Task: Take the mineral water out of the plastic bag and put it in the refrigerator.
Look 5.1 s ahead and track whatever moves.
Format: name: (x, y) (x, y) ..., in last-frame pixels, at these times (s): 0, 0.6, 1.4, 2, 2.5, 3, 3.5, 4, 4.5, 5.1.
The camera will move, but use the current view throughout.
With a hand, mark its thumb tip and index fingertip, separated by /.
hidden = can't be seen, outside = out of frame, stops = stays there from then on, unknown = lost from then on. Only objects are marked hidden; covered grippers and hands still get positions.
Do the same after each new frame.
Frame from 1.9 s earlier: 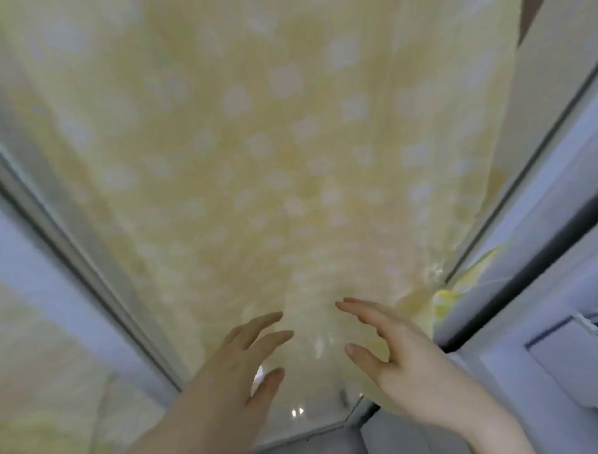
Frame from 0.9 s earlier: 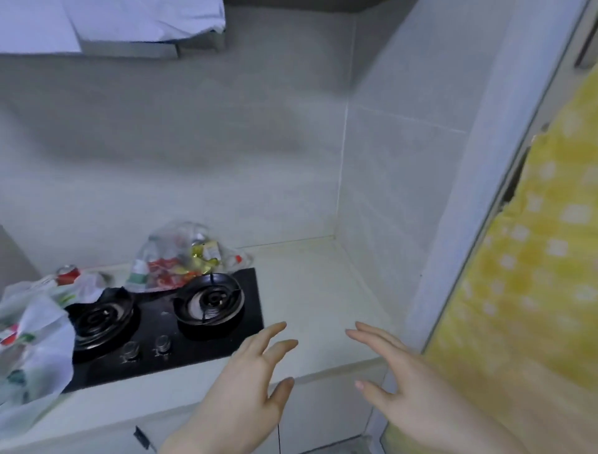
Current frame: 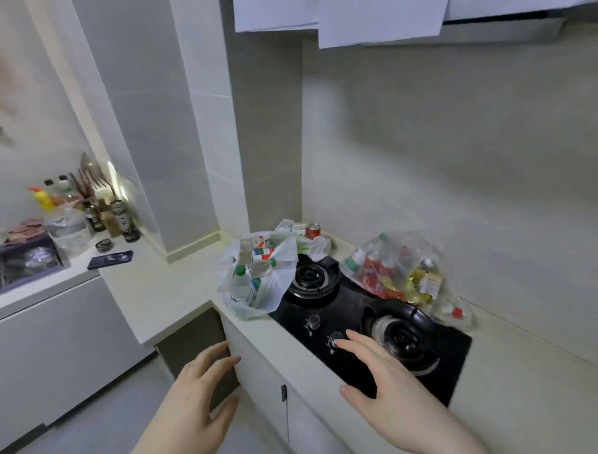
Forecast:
green-capped water bottle: (242, 286) (242, 286) (242, 286) (244, 280) (227, 238) (210, 234) (209, 244) (207, 239) (223, 236) (294, 311)
green-capped water bottle: (262, 270) (262, 270) (262, 270) (262, 270) (264, 274) (255, 282) (251, 285) (241, 260) (249, 258) (307, 382)
left hand: (238, 403)/(245, 363) (206, 303)/(216, 281) (240, 278)/(250, 262) (244, 272)/(246, 271) (229, 219)/(227, 220) (211, 218)/(210, 217) (210, 228)/(209, 225) (209, 225)/(208, 222) (223, 225)/(226, 220) (292, 309)/(304, 297)
right hand: (339, 383)/(333, 336) (259, 312)/(264, 285) (263, 275)/(267, 261) (263, 270)/(273, 269) (243, 265)/(256, 266) (256, 262)/(257, 269) (245, 268)/(249, 272) (236, 245)/(237, 236) (244, 242)/(245, 231) (301, 357)/(307, 348)

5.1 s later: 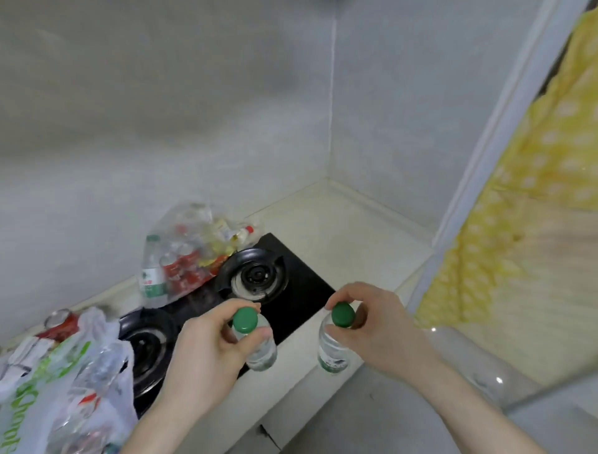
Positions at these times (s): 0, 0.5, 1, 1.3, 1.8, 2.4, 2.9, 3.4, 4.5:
green-capped water bottle: (255, 342) (494, 286) outside outside outside hidden hidden hidden hidden
green-capped water bottle: (335, 341) (555, 336) outside outside hidden hidden hidden hidden hidden
left hand: (269, 332)/(261, 311) (503, 284)/(508, 265) outside outside unknown
right hand: (331, 328)/(331, 315) (560, 314)/(576, 299) outside outside unknown

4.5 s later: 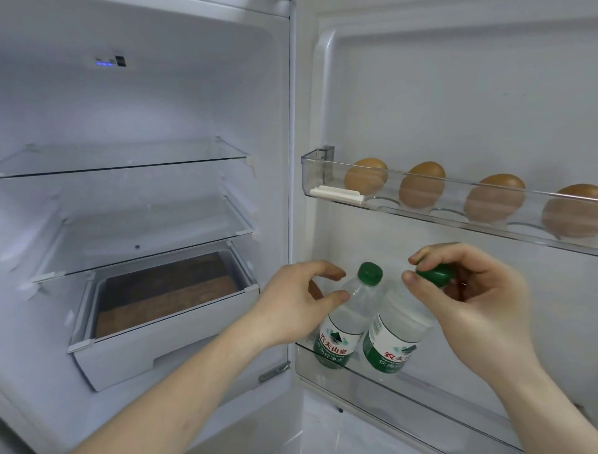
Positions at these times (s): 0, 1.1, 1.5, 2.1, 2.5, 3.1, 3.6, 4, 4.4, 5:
green-capped water bottle: (347, 318) (333, 312) (329, 311) (332, 309) (320, 319) (143, 167) (138, 138) (160, 143) (182, 137) (180, 136)
green-capped water bottle: (402, 320) (374, 320) (369, 321) (371, 321) (372, 324) (276, 249) (214, 141) (206, 143) (208, 132) (210, 132)
left hand: (348, 289)/(346, 272) (342, 302)/(331, 261) (331, 306)/(322, 267) (349, 311)/(336, 263) (344, 326)/(336, 288) (169, 192)/(127, 132) (157, 160)/(147, 122) (182, 162)/(160, 125) (197, 154)/(190, 123) (186, 127)/(181, 117)
right hand: (404, 278)/(421, 273) (374, 290)/(382, 259) (375, 283)/(380, 263) (359, 313)/(370, 286) (359, 313)/(369, 297) (261, 282)/(281, 229) (196, 161)/(225, 123) (186, 150)/(208, 123) (202, 145)/(216, 121) (216, 158)/(224, 128)

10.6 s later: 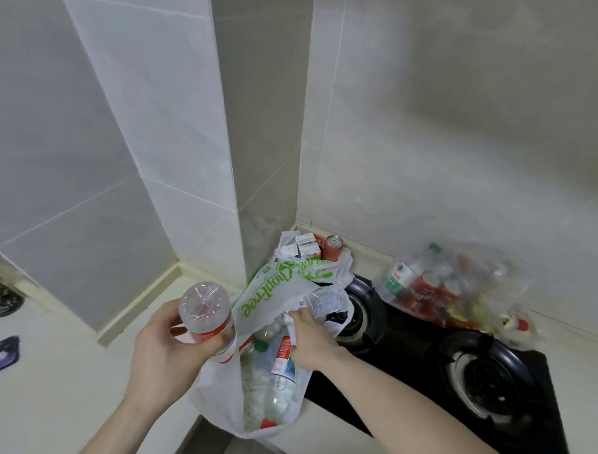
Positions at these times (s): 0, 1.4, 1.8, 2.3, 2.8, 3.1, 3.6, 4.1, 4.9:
red-capped water bottle: (209, 320) (286, 355) (374, 389) outside hidden hidden hidden hidden hidden
white-capped water bottle: (320, 303) (385, 342) (474, 431) outside hidden hidden hidden hidden hidden
left hand: (231, 336)/(212, 309) (305, 329)/(303, 341) (404, 408)/(388, 394) outside unknown
right hand: (297, 349)/(291, 314) (382, 332)/(401, 314) (485, 438)/(519, 418) outside unknown

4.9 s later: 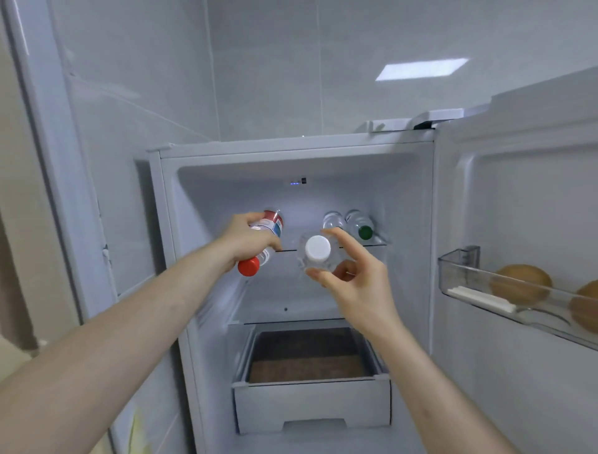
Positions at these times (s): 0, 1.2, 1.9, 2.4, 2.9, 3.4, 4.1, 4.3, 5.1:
red-capped water bottle: (261, 242) (266, 229) (284, 230) (288, 228) (290, 226) (285, 222) (282, 238) stops
white-capped water bottle: (318, 252) (289, 226) (300, 220) (300, 220) (302, 221) (302, 225) (301, 239) (301, 239) hidden
left hand: (285, 246)/(275, 219) (272, 237)/(276, 224) (287, 222)/(291, 225) (288, 221)/(285, 222) (290, 217)/(288, 218) (290, 229)/(290, 222) (251, 391)/(262, 349) (236, 429)/(245, 377) unknown
right hand: (308, 270)/(324, 232) (298, 247)/(287, 220) (301, 235)/(300, 222) (307, 238)/(304, 219) (311, 236)/(313, 215) (309, 247)/(316, 219) (307, 425)/(302, 379) outside/(284, 404) unknown

